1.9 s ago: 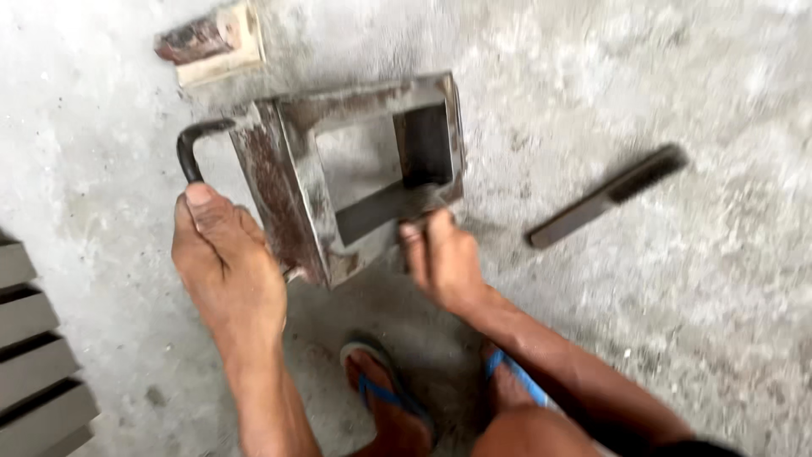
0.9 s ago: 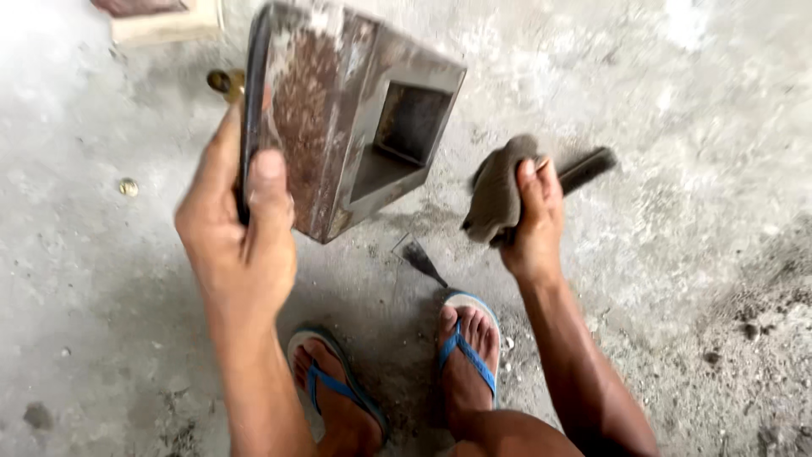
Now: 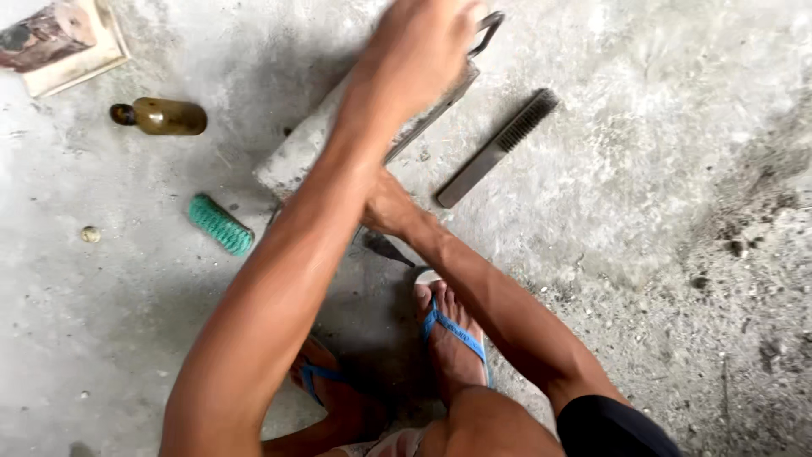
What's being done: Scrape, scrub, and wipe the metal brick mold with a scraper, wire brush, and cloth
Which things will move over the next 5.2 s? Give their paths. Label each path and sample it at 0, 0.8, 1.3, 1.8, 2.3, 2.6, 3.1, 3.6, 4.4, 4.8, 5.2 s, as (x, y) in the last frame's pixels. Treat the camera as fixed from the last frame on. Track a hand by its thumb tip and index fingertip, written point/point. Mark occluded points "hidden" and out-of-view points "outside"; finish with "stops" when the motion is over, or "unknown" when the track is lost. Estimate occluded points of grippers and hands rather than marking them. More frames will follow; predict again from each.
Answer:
rusty metal brick mold with handles: (362, 121) (359, 139) (343, 127) (341, 122) (353, 111) (348, 103) (347, 106) (351, 102) (347, 107) (328, 96) (256, 160)
gray-brown cloth glove: hidden (378, 234) (352, 156) (331, 171) (331, 182) (338, 175) (335, 175) (325, 171) (337, 163) (371, 166) (432, 216)
black-handled metal scraper: (387, 249) hidden hidden hidden hidden hidden hidden hidden hidden (402, 186) (447, 238)
left hand: (473, 7)/(476, 17) (234, 212)/(283, 198) (197, 191)/(252, 185) (198, 189)/(249, 180) (201, 196)/(256, 188) (198, 190)/(257, 182) (195, 188)/(253, 185) (194, 185)/(248, 177) (195, 185)/(244, 176) (146, 155)/(207, 175) (264, 25)/(242, 34)
right hand: (345, 195)/(340, 186) (390, 248)/(397, 235) (370, 170)/(367, 149) (348, 168)/(347, 172) (338, 164)/(346, 184) (337, 173)/(364, 172) (350, 184)/(354, 186) (333, 173)/(346, 178) (343, 201)/(349, 162) (408, 191)/(408, 193) (454, 238)/(472, 254)

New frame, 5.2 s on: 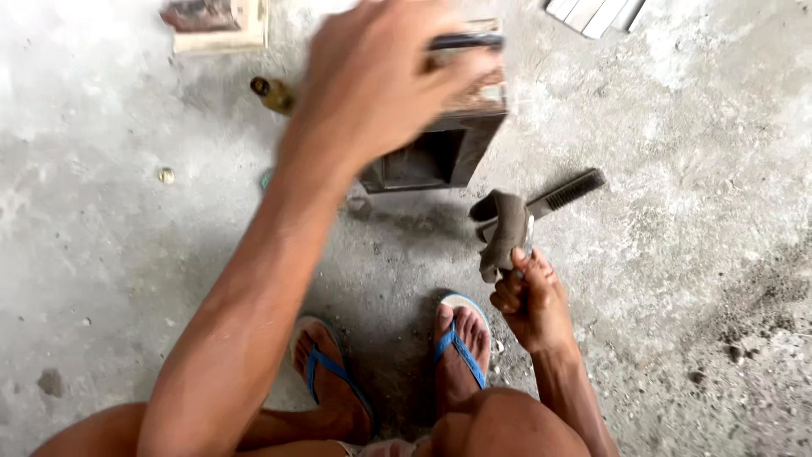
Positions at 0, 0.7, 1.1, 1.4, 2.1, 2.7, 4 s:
rusty metal brick mold with handles: (431, 127) (446, 106) (470, 92) (494, 78) (504, 73) (446, 62) (408, 80)
gray-brown cloth glove: (501, 228) hidden hidden hidden hidden (534, 164) (459, 111)
black-handled metal scraper: (525, 239) hidden hidden hidden hidden (592, 185) (468, 126)
left hand: (492, 41)/(466, 43) (531, 33)/(527, 41) unknown
right hand: (515, 251)/(526, 269) (427, 160)/(437, 157) (446, 157)/(454, 141) (455, 181)/(455, 169) (466, 197)/(463, 183) (569, 196)/(565, 210) (448, 127)/(444, 145)

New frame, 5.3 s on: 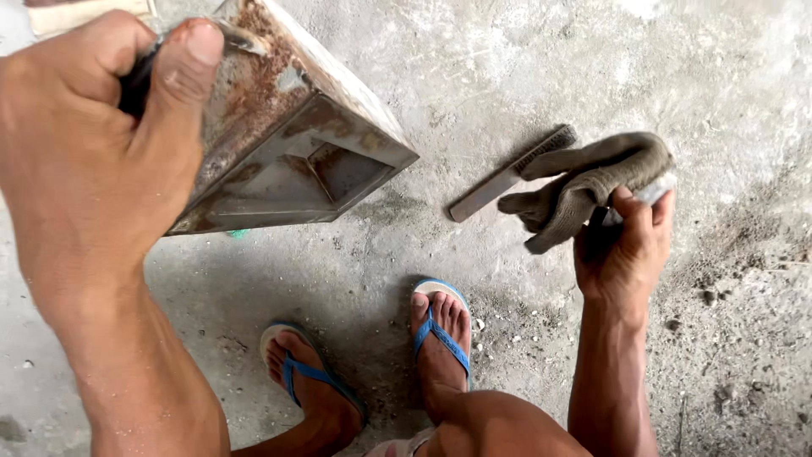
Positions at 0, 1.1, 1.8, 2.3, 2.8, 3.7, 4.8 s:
rusty metal brick mold with handles: (292, 140) (195, 269) (199, 268) (197, 269) (202, 265) (186, 284) hidden
gray-brown cloth glove: (590, 184) (160, 45) (156, 88) (166, 96) (176, 94) stops
black-handled metal scraper: (638, 201) hidden hidden hidden (182, 52) (381, 242) (381, 242)
left hand: (207, 21)/(118, 133) (49, 359)/(82, 393) (60, 366)/(98, 398) (56, 369)/(88, 403) (59, 368)/(95, 400) (17, 351)/(77, 380) unknown
right hand: (617, 187)/(639, 169) (115, 110)/(93, 103) (177, 100)/(83, 76) (179, 92)/(117, 78) (149, 79)/(107, 72) (308, 148)/(304, 174) unknown

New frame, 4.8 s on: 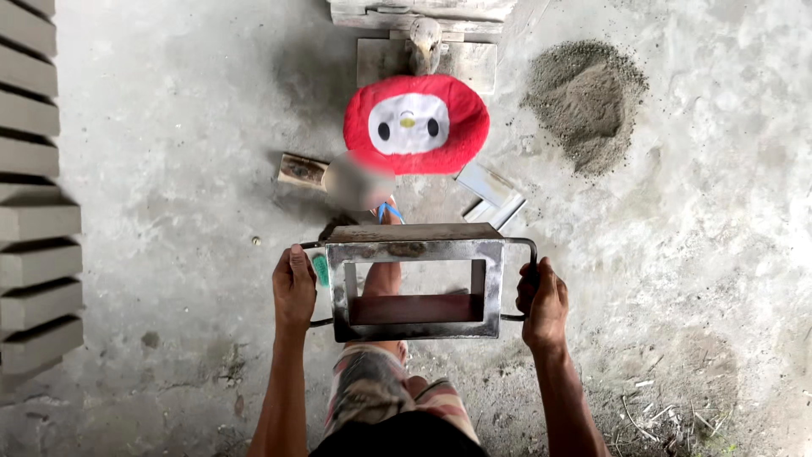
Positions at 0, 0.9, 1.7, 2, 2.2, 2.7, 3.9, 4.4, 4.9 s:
rusty metal brick mold with handles: (416, 282) outside outside outside stops
left hand: (289, 247)/(308, 272) outside outside outside outside outside outside (347, 2)/(366, 14) (359, 151)/(373, 157)
right hand: (548, 257)/(522, 274) outside outside outside outside outside outside outside (394, 156)/(392, 156)

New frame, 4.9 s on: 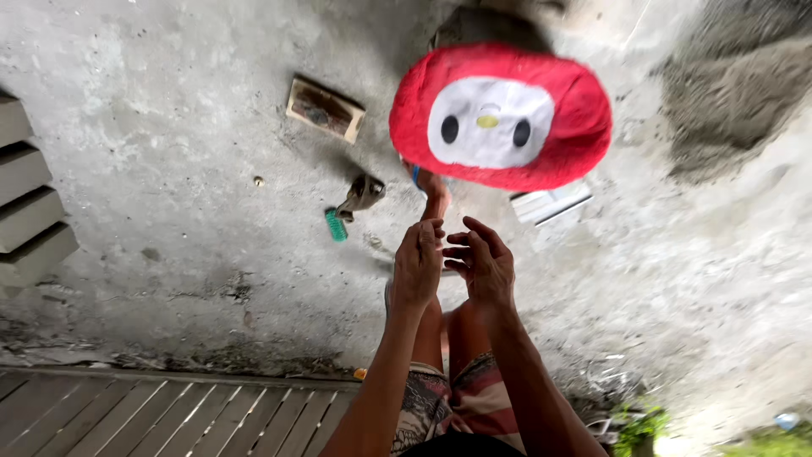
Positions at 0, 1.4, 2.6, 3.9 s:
gray-brown cloth glove: (362, 196) (362, 204) (380, 339) outside
black-handled metal scraper: hidden (403, 256) (406, 368) outside
left hand: (423, 224)/(440, 220) (354, 222)/(334, 215) (372, 350)/(373, 339) unknown
right hand: (471, 233)/(465, 220) (408, 256)/(412, 257) (412, 347)/(418, 338) outside

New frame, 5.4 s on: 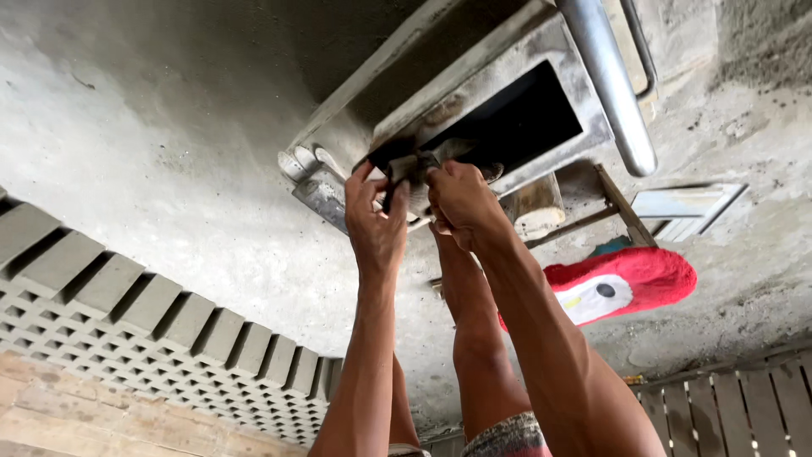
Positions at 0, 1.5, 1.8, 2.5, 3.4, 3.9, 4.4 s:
gray-brown cloth glove: (412, 175) (499, 166) (481, 196) (446, 262) outside (484, 452) outside
black-handled metal scraper: (431, 165) hidden (499, 182) (504, 257) outside (488, 452) outside
left hand: (404, 181)/(396, 184) (513, 216)/(505, 203) (505, 241)/(497, 242) (460, 318)/(452, 293) outside outside/(473, 451) outside/(504, 453)
right hand: (433, 174)/(427, 184) (519, 166)/(517, 180) (499, 181)/(494, 175) (505, 268)/(497, 268) outside outside outside

